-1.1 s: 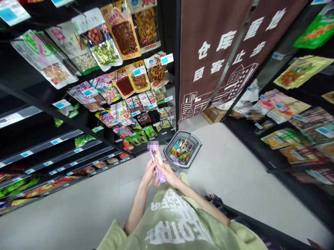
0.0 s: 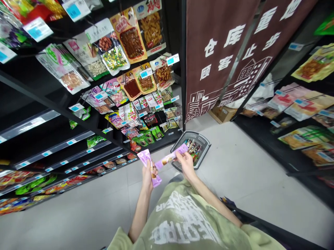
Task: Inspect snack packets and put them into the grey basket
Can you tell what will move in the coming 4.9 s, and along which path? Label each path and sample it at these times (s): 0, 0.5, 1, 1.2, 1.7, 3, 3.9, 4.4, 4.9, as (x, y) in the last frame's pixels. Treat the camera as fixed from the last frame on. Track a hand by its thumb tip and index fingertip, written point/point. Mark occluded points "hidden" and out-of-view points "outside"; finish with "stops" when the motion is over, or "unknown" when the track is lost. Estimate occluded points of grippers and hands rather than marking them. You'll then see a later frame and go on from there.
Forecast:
bunch of purple snack packets: (150, 167) (163, 171) (165, 173) (165, 172) (165, 172) (161, 172) (144, 166) stops
slim purple snack packet: (172, 157) (171, 168) (173, 170) (172, 170) (172, 170) (177, 160) (167, 158) stops
left hand: (150, 159)/(153, 162) (175, 171)/(173, 167) (171, 169)/(172, 170) (170, 167)/(172, 169) (173, 169)/(171, 173) (171, 172)/(167, 171) (153, 161)/(149, 165) stops
right hand: (175, 153)/(175, 154) (172, 155)/(174, 161) (173, 156)/(174, 156) (173, 156)/(174, 156) (172, 154)/(170, 153) (183, 150)/(181, 150) (168, 163)/(168, 158) stops

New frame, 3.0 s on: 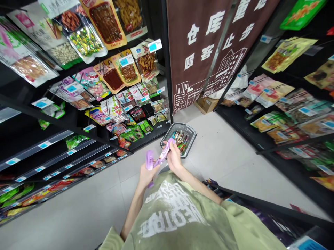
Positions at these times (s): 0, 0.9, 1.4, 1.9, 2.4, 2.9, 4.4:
bunch of purple snack packets: (150, 165) (131, 162) (131, 161) (131, 162) (132, 162) (132, 163) (139, 155)
slim purple snack packet: (164, 152) (154, 152) (155, 151) (155, 151) (154, 152) (154, 154) (160, 151)
left hand: (159, 164)/(155, 164) (140, 156)/(137, 160) (141, 155)/(138, 160) (141, 156)/(138, 161) (141, 157)/(138, 161) (140, 157)/(137, 160) (147, 151)/(145, 152)
right hand: (170, 141)/(168, 142) (155, 156)/(155, 151) (156, 154)/(156, 151) (156, 155)/(156, 152) (154, 157)/(156, 153) (153, 158)/(154, 152) (158, 154)/(159, 148)

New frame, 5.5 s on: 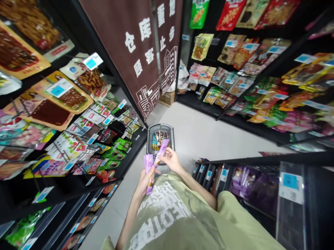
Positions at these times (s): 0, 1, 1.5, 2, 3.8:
bunch of purple snack packets: (149, 171) (161, 160) (159, 161) (161, 162) (166, 161)
slim purple snack packet: (160, 154) (232, 179) hidden hidden hidden
left hand: (154, 165)/(159, 170) (170, 166)/(169, 163) (166, 164)/(166, 160) (167, 163)/(167, 160) (173, 160)/(174, 161)
right hand: (159, 159)/(162, 153) (232, 187)/(232, 187) unknown

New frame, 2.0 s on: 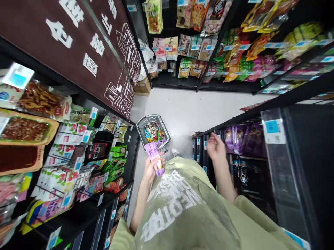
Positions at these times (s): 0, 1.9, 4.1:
bunch of purple snack packets: (155, 158) (160, 155) (152, 140)
left hand: (160, 157)/(160, 153) (165, 152)/(168, 151) (164, 152)/(166, 152)
right hand: (206, 133)/(205, 133) (241, 141)/(239, 142) unknown

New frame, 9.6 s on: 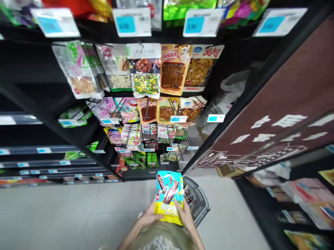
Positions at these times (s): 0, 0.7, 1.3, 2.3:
blue and yellow snack bag: (169, 197) (174, 193) (175, 195) (157, 206)
left hand: (164, 220)/(164, 199) (168, 215)/(165, 197) (170, 215)/(163, 189) (157, 199)/(160, 197)
right hand: (175, 205)/(174, 198) (184, 199)/(181, 201) (183, 202)/(182, 212) (168, 215)/(163, 201)

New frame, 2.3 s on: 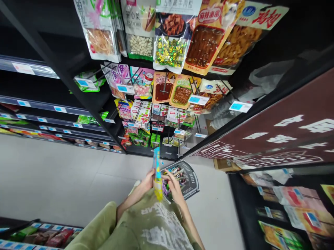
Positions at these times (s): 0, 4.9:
left hand: (158, 169)/(160, 168) (152, 176)/(151, 178)
right hand: (167, 181)/(164, 171) (179, 199)/(180, 200)

